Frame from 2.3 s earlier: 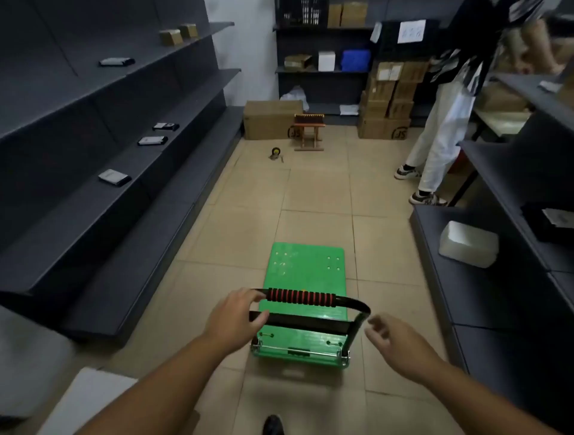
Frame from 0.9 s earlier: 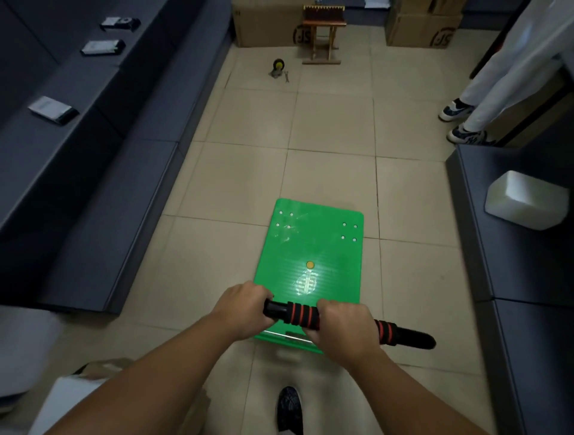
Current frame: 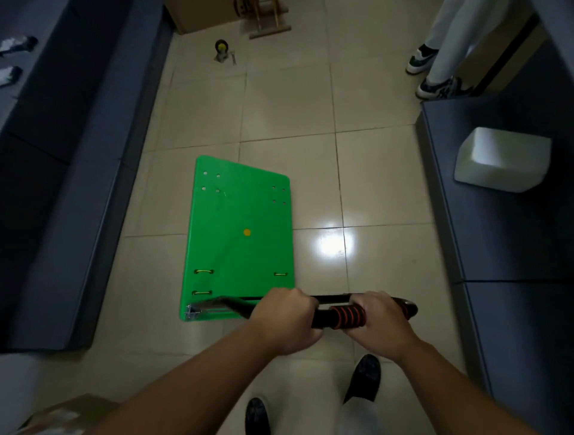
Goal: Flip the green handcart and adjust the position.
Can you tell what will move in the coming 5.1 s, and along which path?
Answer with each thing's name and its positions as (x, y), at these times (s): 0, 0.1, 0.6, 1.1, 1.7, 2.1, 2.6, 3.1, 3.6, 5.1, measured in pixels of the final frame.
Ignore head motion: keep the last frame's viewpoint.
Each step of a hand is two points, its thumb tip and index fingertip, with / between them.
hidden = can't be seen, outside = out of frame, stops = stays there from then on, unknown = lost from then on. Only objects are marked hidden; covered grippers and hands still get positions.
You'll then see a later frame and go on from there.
green handcart with black handle: (246, 233) (253, 227) (266, 210) (264, 210) (219, 214) (207, 222) (193, 216) (197, 209) stops
left hand: (320, 322)/(310, 313) (358, 318)/(351, 303) (317, 278)/(328, 257) (283, 272)/(276, 272) (244, 278)/(239, 275) (242, 284)/(238, 282) (219, 257)/(211, 248) (190, 180)/(167, 180) (250, 118)/(223, 128) (163, 142)/(168, 158)
right hand: (339, 324)/(354, 322) (368, 318)/(382, 313) (353, 274)/(365, 266) (344, 257)/(357, 257) (306, 278)/(318, 280) (303, 279)/(315, 280) (263, 252)/(267, 231) (236, 151)/(225, 133) (289, 76)/(265, 67) (149, 127)/(146, 136)

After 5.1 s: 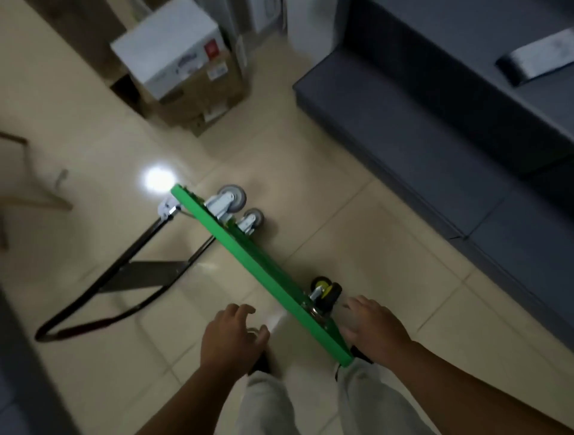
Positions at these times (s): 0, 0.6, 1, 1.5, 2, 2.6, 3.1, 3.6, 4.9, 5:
green handcart with black handle: (254, 265) (254, 266) (255, 266) (269, 288) (301, 333) (335, 380) (356, 407) outside outside outside
left hand: (269, 321)/(257, 304) (334, 346)/(302, 317) (331, 339)/(292, 312) (338, 363)/(300, 336) (378, 429)/(341, 401) outside outside outside outside outside
right hand: (338, 324)/(342, 306) (326, 360)/(334, 355) (336, 370)/(345, 360) (346, 401)/(357, 390) outside outside outside outside outside outside

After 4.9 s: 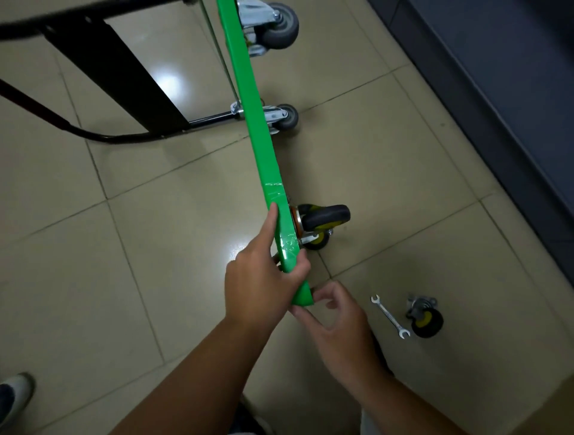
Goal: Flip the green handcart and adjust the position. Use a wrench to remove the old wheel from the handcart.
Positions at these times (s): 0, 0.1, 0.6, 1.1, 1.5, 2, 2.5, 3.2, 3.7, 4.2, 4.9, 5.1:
green handcart with black handle: (260, 139) (265, 145) (288, 201) (322, 221) (344, 251) (352, 254) (356, 251) (343, 234) (322, 258) (333, 285) stops
silver open-ended wrench: (390, 317) (390, 317) (390, 317) (390, 317) (390, 317) (387, 311) (387, 309) (426, 296) (402, 332) (412, 304) (395, 321) (391, 330)
left hand: (303, 252)/(273, 199) (306, 252)/(276, 203) (320, 269)/(292, 211) (351, 263)/(311, 213) (372, 291)/(322, 231) (366, 284)/(320, 227) (367, 285)/(322, 228) (372, 285)/(327, 225) (345, 334)/(320, 278) (368, 346)/(328, 290) (367, 358)/(324, 285) (367, 353)/(322, 286)
right hand: (293, 311)/(312, 300) (296, 311)/(314, 300) (312, 304)/(320, 288) (340, 312)/(352, 306) (390, 288)/(391, 277) (397, 318)/(393, 314) (398, 314)/(396, 314) (425, 312)/(421, 302) (405, 341)/(398, 336) (410, 301)/(412, 314) (402, 320)/(385, 326) (393, 334)/(375, 339)

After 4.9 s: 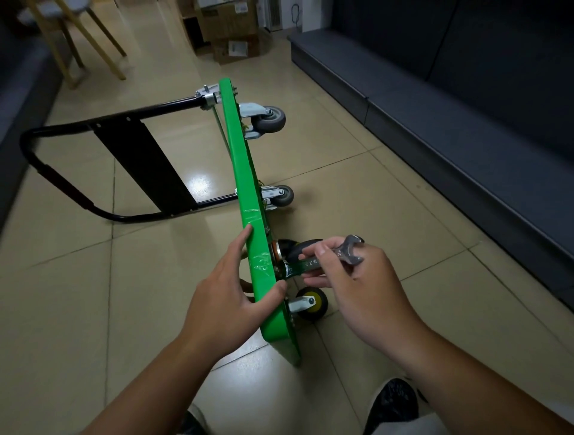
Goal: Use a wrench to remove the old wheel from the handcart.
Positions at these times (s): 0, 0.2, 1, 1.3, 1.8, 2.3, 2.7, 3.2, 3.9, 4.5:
green handcart with black handle: (251, 204) (250, 206) (237, 228) (245, 219) (253, 222) (255, 222) (257, 217) stops
silver open-ended wrench: (321, 260) (312, 267) (288, 339) (291, 334) (300, 317) (296, 311) (294, 307) (292, 292) (302, 302) (293, 301)
left hand: (286, 289)/(252, 221) (287, 284)/(250, 221) (276, 282)/(248, 230) (274, 278)/(249, 229) (273, 270)/(251, 224) (282, 274)/(252, 227) (283, 278)/(255, 227) (284, 284)/(256, 226) (270, 278)/(255, 225) (271, 278)/(253, 224)
right hand: (321, 246)/(305, 254) (306, 250)/(293, 262) (284, 294)/(275, 277) (288, 309)/(272, 297) (297, 294)/(286, 298) (292, 286)/(281, 296) (295, 307)/(289, 309) (296, 305)/(295, 299) (305, 294)/(281, 285) (297, 304)/(282, 267)

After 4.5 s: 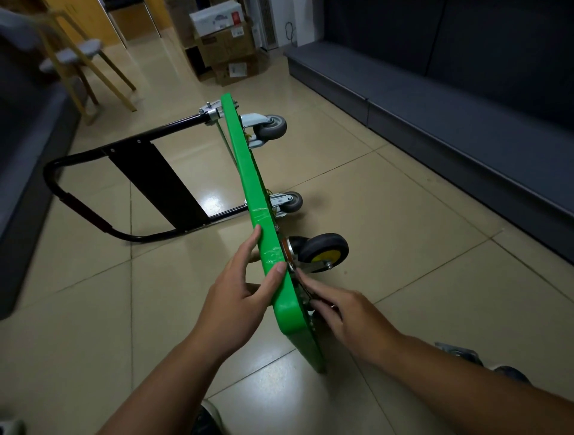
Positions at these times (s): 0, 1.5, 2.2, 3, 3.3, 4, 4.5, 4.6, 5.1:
silver open-ended wrench: (307, 294) (317, 293) (341, 281) (320, 291) (370, 327) (330, 310) (346, 306) (381, 339) (335, 294)
left hand: (282, 272)/(260, 221) (294, 275)/(267, 219) stops
right hand: (313, 301)/(294, 264) (316, 296)/(298, 271) (331, 269)/(326, 285) (316, 294)/(294, 276) (358, 313)/(356, 324) (312, 284)/(301, 288) (343, 310)/(331, 312) (370, 324)/(370, 335) (321, 273)/(317, 290)

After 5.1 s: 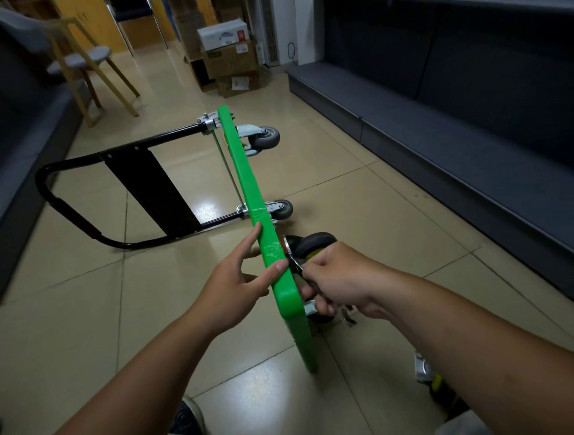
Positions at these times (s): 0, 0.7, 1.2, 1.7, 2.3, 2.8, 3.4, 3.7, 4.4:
silver open-ended wrench: (317, 288) (314, 296) (315, 289) (303, 285) (317, 289) (311, 301) (336, 289) (318, 293) (352, 329)
right hand: (306, 269)/(301, 283) (311, 303)/(300, 295) (302, 271)/(301, 290) (295, 289)/(282, 277) (304, 267)/(298, 287) (296, 286)/(284, 269) (317, 275)/(311, 275) (298, 269)/(290, 276) (333, 310)/(331, 311)

